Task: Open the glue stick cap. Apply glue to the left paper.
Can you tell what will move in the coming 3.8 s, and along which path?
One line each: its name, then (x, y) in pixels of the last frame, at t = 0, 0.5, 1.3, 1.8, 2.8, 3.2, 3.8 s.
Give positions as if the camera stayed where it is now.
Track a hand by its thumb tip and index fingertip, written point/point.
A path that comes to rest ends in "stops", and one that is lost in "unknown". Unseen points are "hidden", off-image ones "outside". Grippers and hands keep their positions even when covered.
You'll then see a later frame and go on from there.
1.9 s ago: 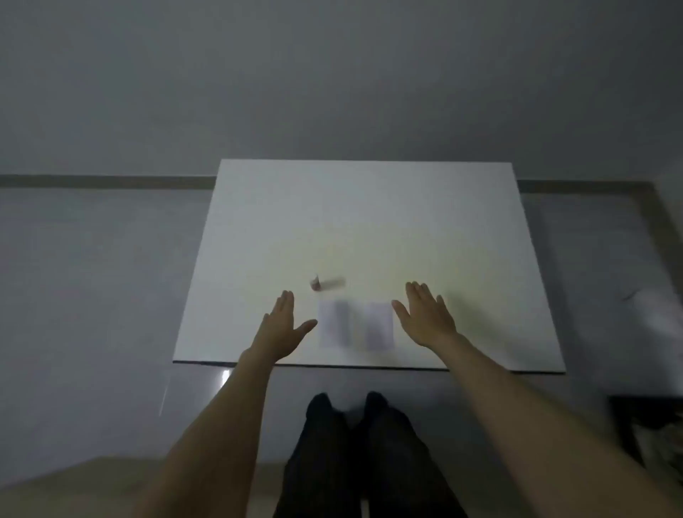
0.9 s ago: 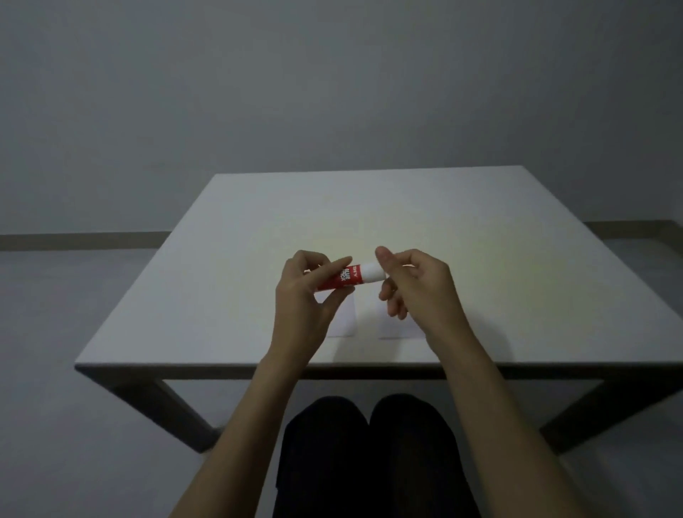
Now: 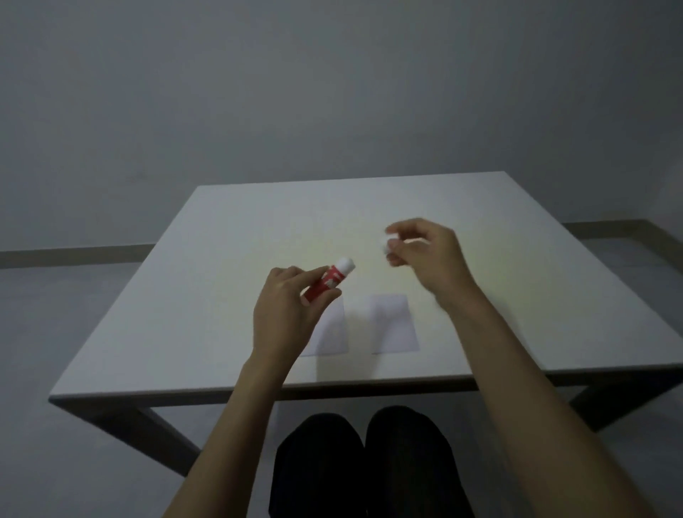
red and white glue stick: (330, 279) (296, 283) (354, 272) (347, 281) (355, 284) (348, 286) (344, 299)
small white glue cap: (390, 245) (421, 264) (420, 272) stops
left hand: (337, 289)/(325, 264) (304, 288)/(297, 269) (363, 273)/(357, 260) (354, 280)/(352, 269) (354, 303)/(346, 264) (310, 336)/(304, 288) (311, 343)/(293, 287)
right hand: (390, 242)/(388, 233) (424, 267)/(417, 238) (378, 276)/(362, 304) (376, 284)/(365, 313) (372, 285)/(359, 284) (343, 280)/(341, 278) (334, 302)/(334, 290)

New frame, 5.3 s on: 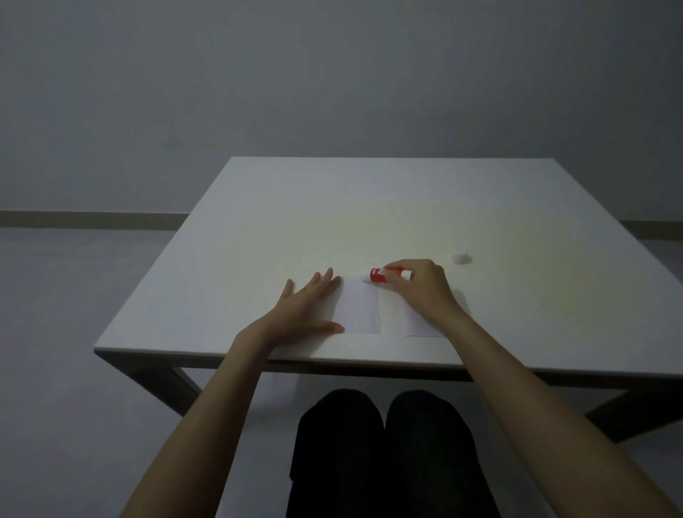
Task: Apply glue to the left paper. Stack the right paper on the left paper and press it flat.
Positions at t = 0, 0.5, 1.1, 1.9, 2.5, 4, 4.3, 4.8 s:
red and white glue stick: (386, 276) (377, 284) (328, 214) (317, 235) stops
white paper sheet: (357, 305) (357, 305) (357, 305) (351, 317) (398, 250) (437, 294) (435, 297) (431, 304)
left hand: (343, 322)/(334, 269) (339, 301)/(329, 252) (330, 213)/(323, 205) (323, 238)/(316, 231) (364, 291)/(359, 295) (403, 304)/(385, 287) (403, 307)/(388, 292) (405, 309)/(407, 277)
right hand: (387, 272)/(384, 270) (382, 281)/(369, 287) (349, 294)/(359, 273) (333, 370)/(341, 366) (422, 277)/(425, 277) (455, 323)/(463, 330) (455, 326)/(461, 331) (450, 324)/(445, 285)

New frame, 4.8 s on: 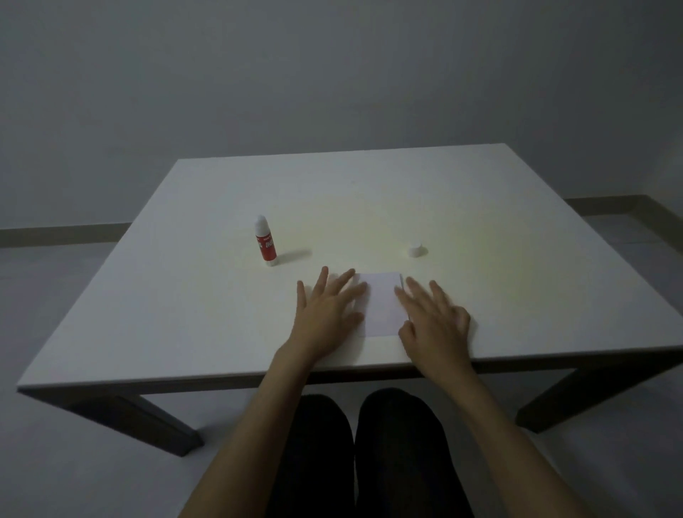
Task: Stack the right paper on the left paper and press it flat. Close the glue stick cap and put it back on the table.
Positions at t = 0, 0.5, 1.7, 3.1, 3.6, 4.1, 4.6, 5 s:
red and white glue stick: (266, 241) (266, 241) (266, 241) (266, 241) (266, 241) (318, 249) (330, 243) (330, 245)
white paper sheet: (380, 304) (354, 305) (340, 301) (335, 305) stops
left hand: (361, 309)/(362, 276) (338, 311)/(336, 271) (328, 323)/(322, 275) (327, 325)/(321, 277) (274, 255)/(242, 245) (316, 245)/(325, 235) (331, 238)/(340, 230) (335, 234)/(334, 239)
right hand: (406, 320)/(399, 281) (375, 319)/(370, 281) (342, 324)/(333, 287) (350, 301)/(347, 268) (372, 278)/(380, 247) (353, 255)/(330, 280) (335, 262)/(350, 259) (334, 281)/(354, 266)

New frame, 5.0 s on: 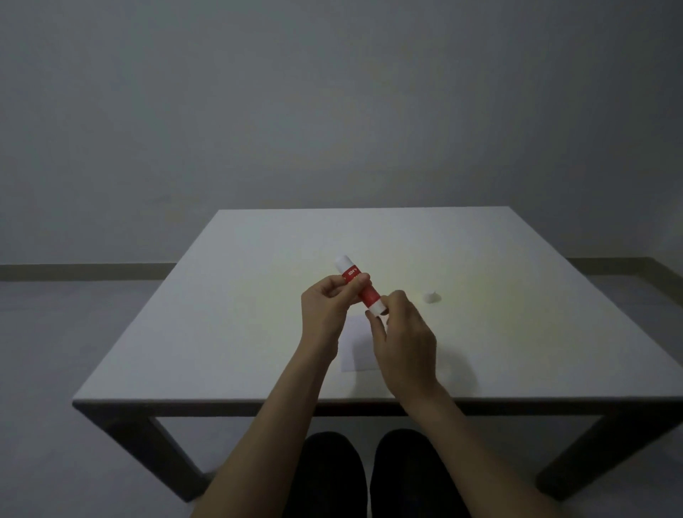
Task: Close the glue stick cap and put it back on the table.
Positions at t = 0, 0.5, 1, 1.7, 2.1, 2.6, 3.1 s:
red and white glue stick: (361, 285) (359, 287) (322, 295) (330, 329) (337, 325) (309, 278) (308, 280)
small white glue cap: (431, 297) (431, 297) (403, 306) (348, 324) (355, 318) (308, 266) (307, 267)
left hand: (364, 277)/(364, 281) (365, 272)/(355, 283) (337, 296)/(323, 290) (354, 336)/(337, 324) (361, 331)/(342, 320) (323, 280)/(306, 279) (325, 289)/(307, 281)
right hand: (361, 317)/(379, 305) (355, 321)/(374, 311) (431, 304)/(427, 286) (347, 319)/(356, 325) (349, 304)/(368, 320) (412, 334)/(406, 315) (405, 343)/(399, 323)

